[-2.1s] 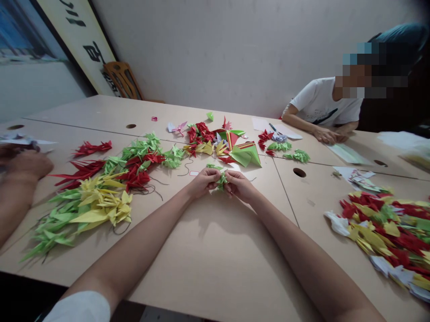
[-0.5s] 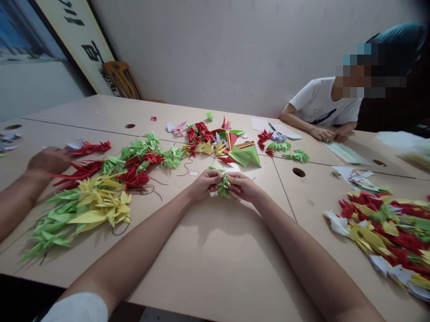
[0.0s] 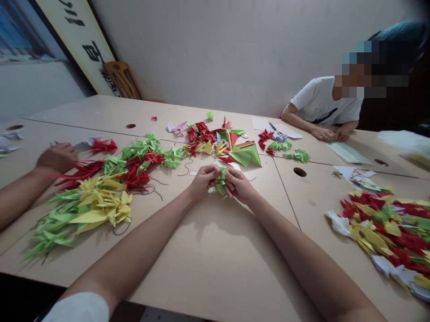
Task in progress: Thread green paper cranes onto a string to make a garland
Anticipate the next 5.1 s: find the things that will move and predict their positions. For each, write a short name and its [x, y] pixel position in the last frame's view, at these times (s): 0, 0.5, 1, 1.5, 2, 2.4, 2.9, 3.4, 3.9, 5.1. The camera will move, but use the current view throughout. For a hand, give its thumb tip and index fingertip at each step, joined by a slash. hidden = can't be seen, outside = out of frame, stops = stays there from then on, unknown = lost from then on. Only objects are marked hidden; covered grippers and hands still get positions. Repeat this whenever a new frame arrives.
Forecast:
string of green paper cranes: [221, 180] [226, 185] [227, 186] [225, 183] [223, 179] [221, 176] [219, 174] [213, 170] [224, 172] [236, 175]
left hand: [223, 170]/[218, 177] [225, 177]/[220, 183] [226, 179]/[221, 185] [225, 173]/[220, 180] [225, 173]/[222, 170] [218, 165]/[216, 165] [217, 164]/[211, 162] [201, 157]/[195, 159] [211, 165]/[205, 165] [232, 185]/[234, 173]
right hand: [225, 173]/[224, 178] [227, 181]/[226, 184] [228, 183]/[227, 185] [227, 177]/[224, 179] [224, 171]/[225, 177] [227, 174]/[224, 171] [234, 174]/[230, 170] [232, 177]/[230, 178] [245, 167]/[244, 167] [278, 154]/[276, 155]

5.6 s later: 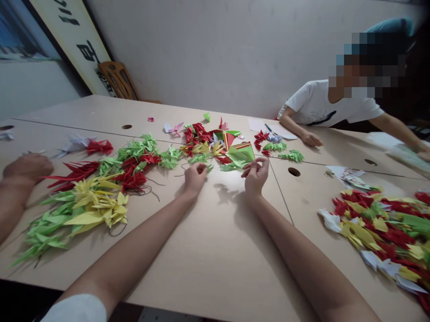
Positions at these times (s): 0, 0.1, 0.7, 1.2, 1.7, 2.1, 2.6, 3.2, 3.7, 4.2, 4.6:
string of green paper cranes: [225, 165] [220, 165] [222, 173] [222, 176] [220, 176] [220, 175] [212, 174] [215, 176] stops
left hand: [208, 169]/[208, 167] [201, 167]/[202, 164] [218, 180]/[221, 168] [214, 177]/[218, 175] [217, 179]/[220, 175] [217, 179]/[216, 172] [210, 179]/[217, 169] [211, 178]/[218, 173] [210, 176]/[216, 172] [212, 174]/[219, 169] [212, 174]/[219, 168]
right hand: [254, 161]/[255, 163] [246, 164]/[247, 165] [235, 168]/[235, 169] [254, 162]/[253, 161] [220, 178]/[220, 174] [226, 177]/[226, 175] [219, 178]/[215, 175] [219, 183]/[215, 175] [221, 182]/[217, 176] [218, 177]/[218, 176] [217, 177]/[217, 179]

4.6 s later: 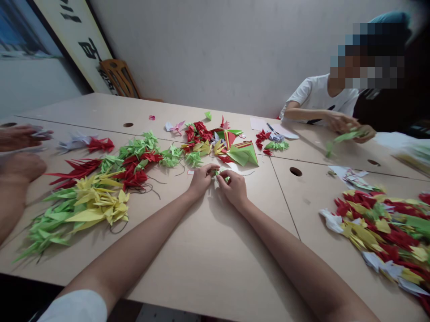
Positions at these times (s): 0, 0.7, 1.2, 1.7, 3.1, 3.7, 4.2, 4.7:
left hand: [213, 173]/[220, 167] [215, 174]/[221, 168] [221, 171]/[219, 171] [223, 169]/[216, 178] [220, 166]/[214, 174] [220, 171]/[216, 177] stops

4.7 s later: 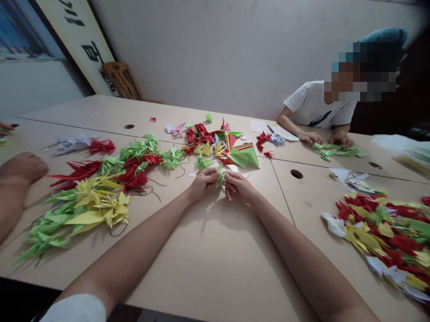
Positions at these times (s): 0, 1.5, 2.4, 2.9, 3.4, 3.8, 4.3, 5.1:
string of green paper cranes: [221, 178] [219, 178] [214, 172] [217, 173] [217, 173] [217, 173] [218, 173] [220, 176]
left hand: [221, 173]/[217, 180] [220, 171]/[219, 173] [211, 166]/[206, 165] [219, 174]/[216, 173] [216, 174]/[216, 174] [217, 174]/[218, 173] [221, 171]/[219, 169] [220, 173]/[219, 177]
right hand: [224, 175]/[227, 183] [223, 170]/[224, 179] [223, 183]/[221, 178] [225, 180]/[224, 180] [232, 178]/[230, 178] [231, 175]/[227, 173] [222, 174]/[222, 178] [226, 179]/[224, 179]

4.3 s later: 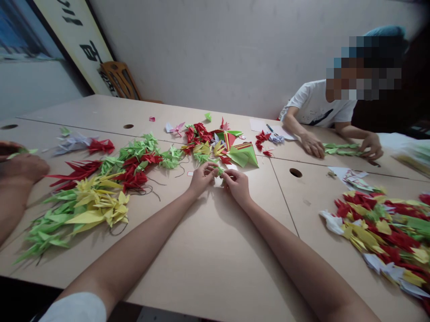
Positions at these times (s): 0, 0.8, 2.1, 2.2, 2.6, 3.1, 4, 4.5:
left hand: [220, 170]/[218, 168] [219, 172]/[218, 176] stops

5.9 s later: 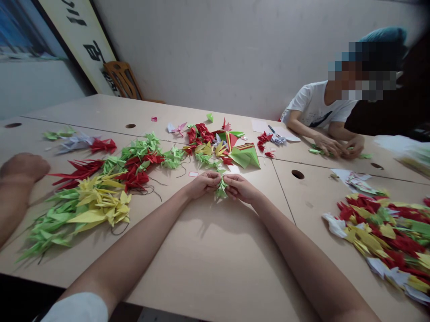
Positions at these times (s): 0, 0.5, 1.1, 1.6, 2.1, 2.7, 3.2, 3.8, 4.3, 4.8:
left hand: [223, 180]/[218, 184] [222, 174]/[217, 179] [223, 179]/[217, 182] [222, 172]/[218, 178] [222, 177]/[218, 181] [222, 178]/[217, 182] [223, 173]/[218, 179] stops
right hand: [223, 178]/[225, 186] [224, 173]/[227, 180] [225, 177]/[227, 184] [226, 173]/[228, 179] [226, 175]/[228, 183] [227, 176]/[226, 184] [225, 172]/[226, 179] [224, 174]/[226, 179] [224, 172]/[227, 178] [226, 171]/[227, 174]

